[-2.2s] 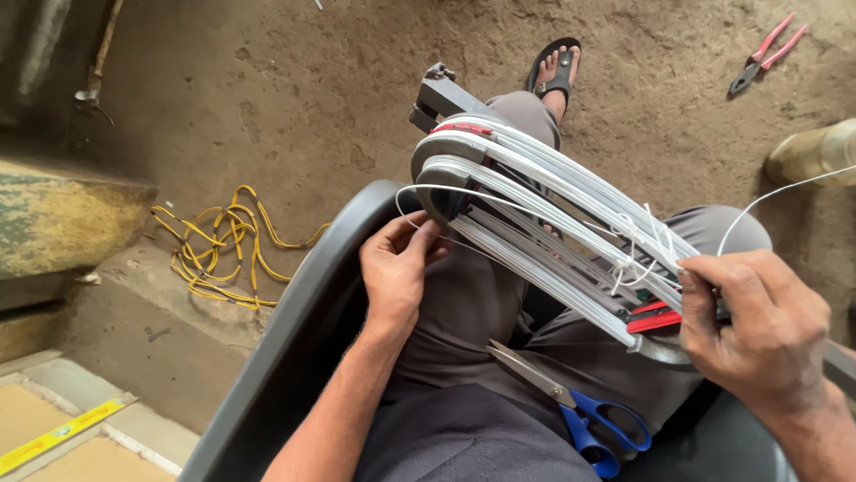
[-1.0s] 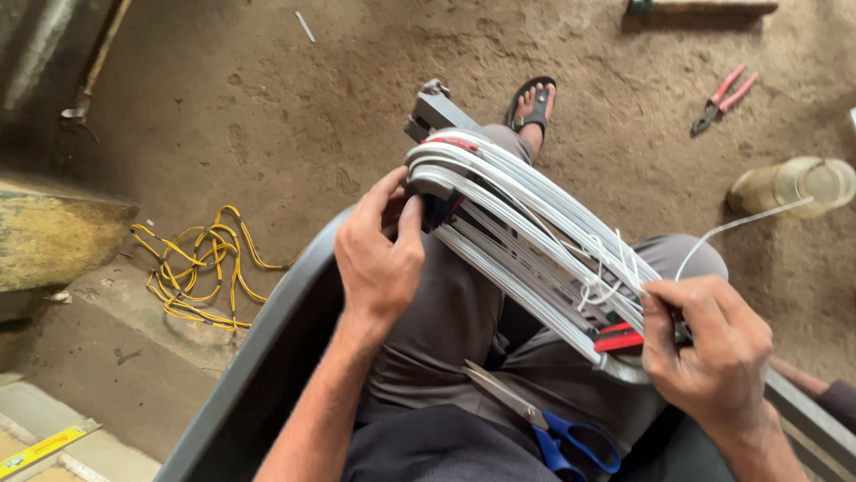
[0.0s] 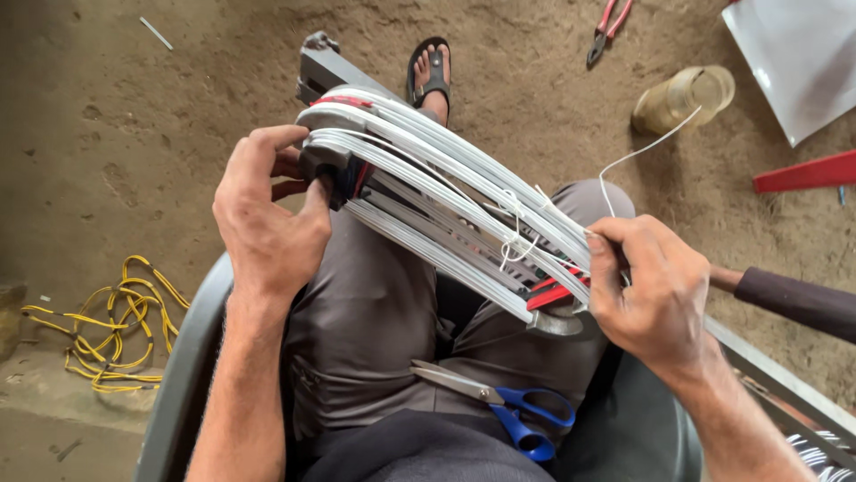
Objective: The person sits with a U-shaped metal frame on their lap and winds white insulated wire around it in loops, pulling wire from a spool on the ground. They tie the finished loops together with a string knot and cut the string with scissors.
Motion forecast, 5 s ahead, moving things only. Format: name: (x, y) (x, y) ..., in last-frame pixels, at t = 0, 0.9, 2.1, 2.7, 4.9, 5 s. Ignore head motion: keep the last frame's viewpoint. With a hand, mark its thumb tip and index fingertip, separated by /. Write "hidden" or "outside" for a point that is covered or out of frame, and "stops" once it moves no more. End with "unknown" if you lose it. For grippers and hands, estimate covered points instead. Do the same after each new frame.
metal winding frame with white wire coils: (448, 208) (456, 215) (462, 234) (459, 230) (734, 357) (753, 360)
white tying string: (605, 171) (613, 163) (630, 158) (634, 156) (688, 161) (694, 162)
left hand: (321, 178)/(306, 130) (403, 207)/(433, 177) (544, 228)/(550, 205) (554, 176)/(554, 172) (531, 172)/(542, 160) (529, 177)/(541, 158)
right hand: (595, 234)/(596, 232) (590, 229)/(596, 224) (576, 223)/(574, 218) (588, 224)/(581, 215) unknown

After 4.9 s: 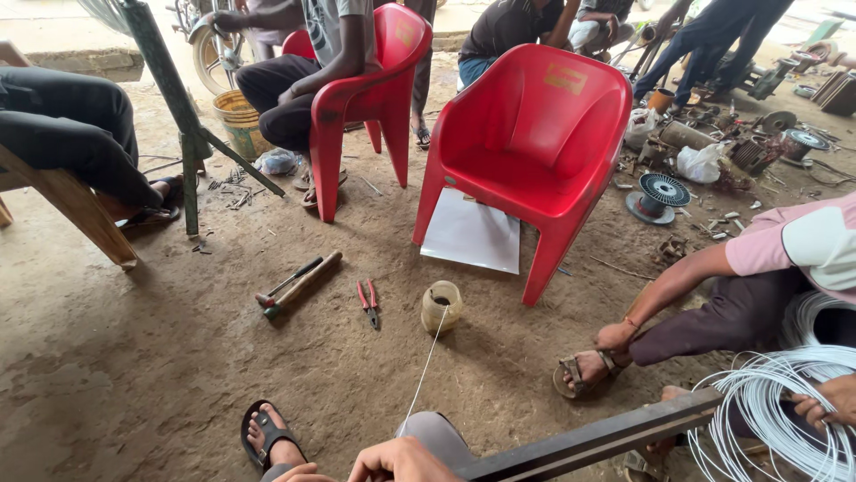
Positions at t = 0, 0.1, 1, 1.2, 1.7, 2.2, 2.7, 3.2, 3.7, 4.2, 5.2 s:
metal winding frame with white wire coils: (562, 453) (560, 449) outside outside outside outside outside outside outside outside outside
white tying string: (424, 372) (421, 375) (356, 431) (353, 432) (352, 429) (354, 432) (357, 433) (359, 435) (361, 433) (362, 433) (372, 432)
left hand: (345, 466)/(346, 451) (341, 475)/(336, 457) outside outside outside outside outside outside outside outside outside

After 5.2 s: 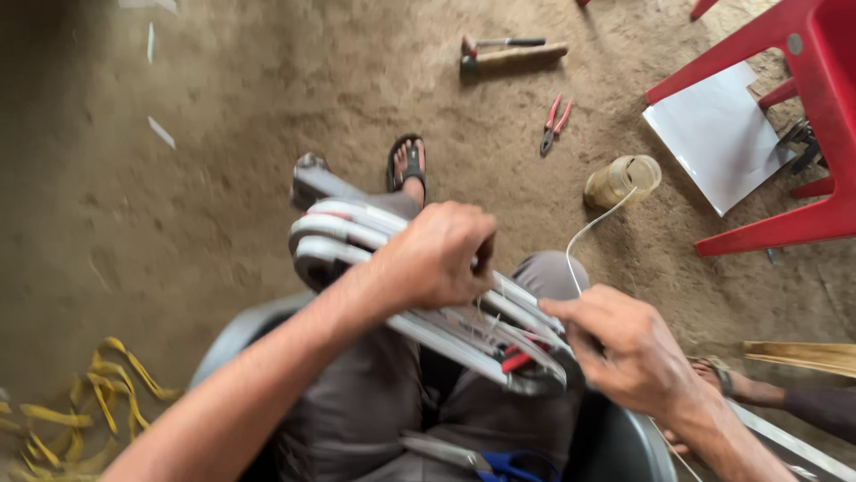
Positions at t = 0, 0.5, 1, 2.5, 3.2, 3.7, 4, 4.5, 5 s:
metal winding frame with white wire coils: (439, 308) (487, 296) hidden (426, 305) (426, 305) (426, 305) (426, 305) (426, 305) (440, 330)
blue-handled scissors: (481, 462) hidden hidden outside (582, 337) (555, 310) (566, 313) outside (449, 477)
white tying string: (572, 241) (621, 250) (638, 201) (569, 207) (561, 204) (564, 200) (564, 187) (576, 228) (605, 216)
left hand: (485, 281)/(473, 262) (439, 270)/(438, 259) (462, 242)/(475, 237) (501, 245)/(504, 244) (505, 247)/(513, 237) (507, 252)/(508, 245) (511, 230)/(513, 232) (494, 293)/(489, 284) (467, 313)/(466, 299)
right hand: (567, 332)/(542, 305) (550, 351)/(534, 326) (510, 238)/(497, 224) outside (625, 423)/(621, 334) (600, 388)/(588, 298) (623, 389)/(607, 314) outside (504, 316)/(498, 300)

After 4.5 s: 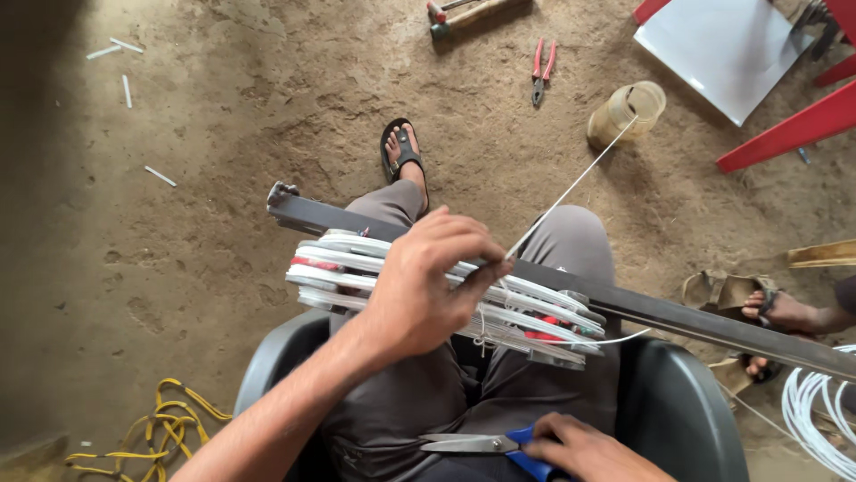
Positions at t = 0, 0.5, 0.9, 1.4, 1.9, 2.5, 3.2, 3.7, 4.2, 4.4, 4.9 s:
metal winding frame with white wire coils: (461, 301) (466, 308) (461, 308) (455, 320) (449, 325) (461, 326) (450, 322) (451, 323) stops
white tying string: (562, 198) (588, 179) (574, 169) (566, 178) (568, 197) (577, 193) (554, 190) (558, 183) (545, 177) stops
left hand: (503, 268)/(498, 262) (485, 289)/(481, 278) (457, 300)/(484, 273) (429, 301)/(445, 293) (442, 303)/(455, 290) (460, 307)/(485, 309) (450, 276)/(458, 269) (454, 275)/(460, 268) stops
right hand: outside/(533, 454) (518, 284)/(510, 272) (533, 253)/(533, 245) (491, 276)/(491, 269) (479, 287)/(467, 286) (498, 299)/(484, 303) (501, 296)/(485, 283) (491, 292)/(470, 285) (501, 284)/(500, 269) (504, 287)/(508, 279) (498, 298)/(507, 303)

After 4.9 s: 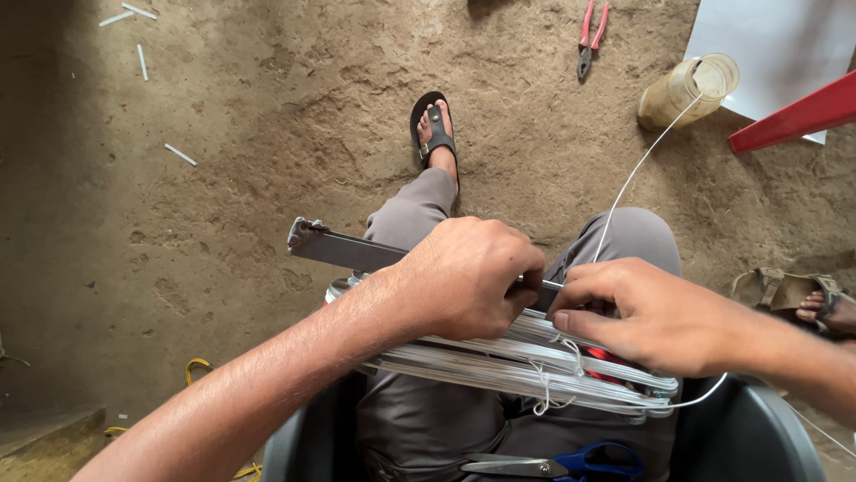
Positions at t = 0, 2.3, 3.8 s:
metal winding frame with white wire coils: (506, 355) (352, 229) (502, 328)
white tying string: (622, 191) (681, 170) (643, 187)
left hand: (518, 304)/(520, 293) (519, 239)/(520, 223) (542, 312)/(542, 269)
right hand: (561, 326)/(566, 327) (526, 244)/(524, 253) (560, 264)/(553, 274)

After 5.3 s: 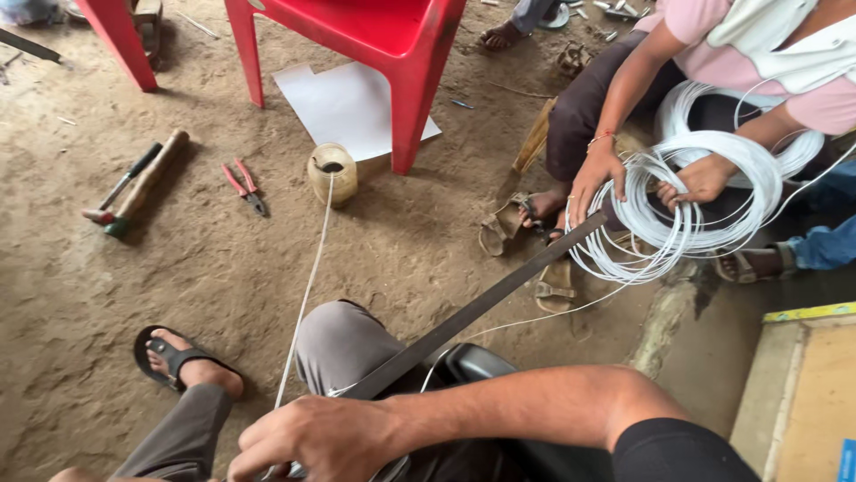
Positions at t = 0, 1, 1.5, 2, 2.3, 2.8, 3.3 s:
metal winding frame with white wire coils: (374, 402) outside outside outside outside outside outside
white tying string: (305, 301) (277, 320) (264, 335) (270, 318) (271, 320) (270, 324) (272, 330)
left hand: (219, 415)/(208, 409) outside (203, 422)/(191, 426) outside outside outside outside
right hand: outside (302, 452)/(315, 448) (263, 470)/(277, 465) (262, 449)/(265, 455) (259, 453)/(261, 459) (257, 465)/(264, 469) (264, 465)/(271, 462)

